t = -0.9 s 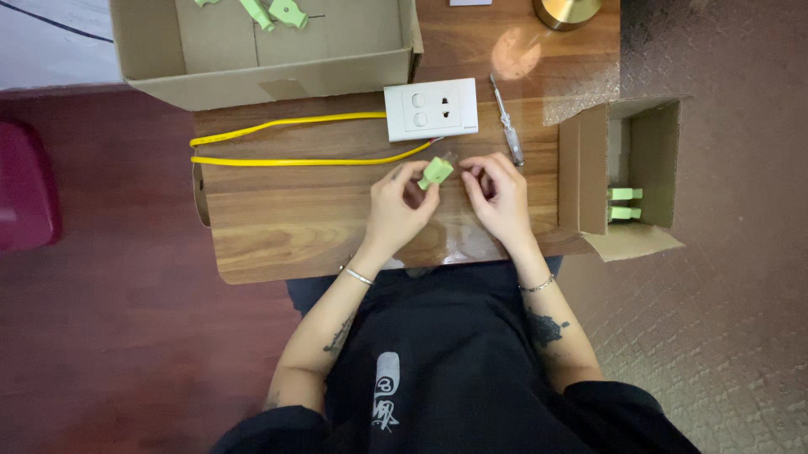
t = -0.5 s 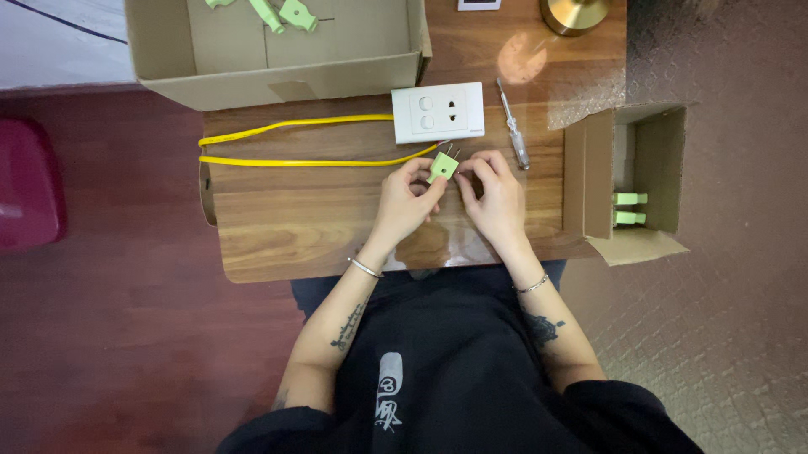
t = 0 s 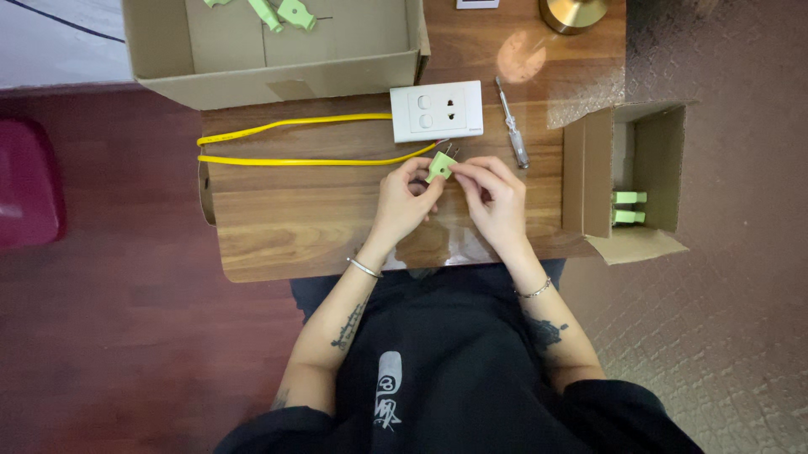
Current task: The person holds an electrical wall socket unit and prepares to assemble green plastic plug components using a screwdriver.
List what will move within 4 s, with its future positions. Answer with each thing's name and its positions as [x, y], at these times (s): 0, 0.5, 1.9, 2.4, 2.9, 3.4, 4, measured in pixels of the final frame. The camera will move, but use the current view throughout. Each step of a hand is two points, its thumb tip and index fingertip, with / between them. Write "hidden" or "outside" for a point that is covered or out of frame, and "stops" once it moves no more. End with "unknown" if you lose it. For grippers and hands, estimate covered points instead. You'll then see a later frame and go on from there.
clear-handled screwdriver: [511, 125] [511, 125] [511, 125] [511, 125] [513, 128] [512, 183] [482, 194]
right hand: [460, 174]/[451, 170] [446, 170]/[444, 171] [444, 172]/[446, 173] [502, 150]/[511, 140] [515, 150]/[527, 148] [516, 191]/[523, 186] [486, 202]/[488, 196]

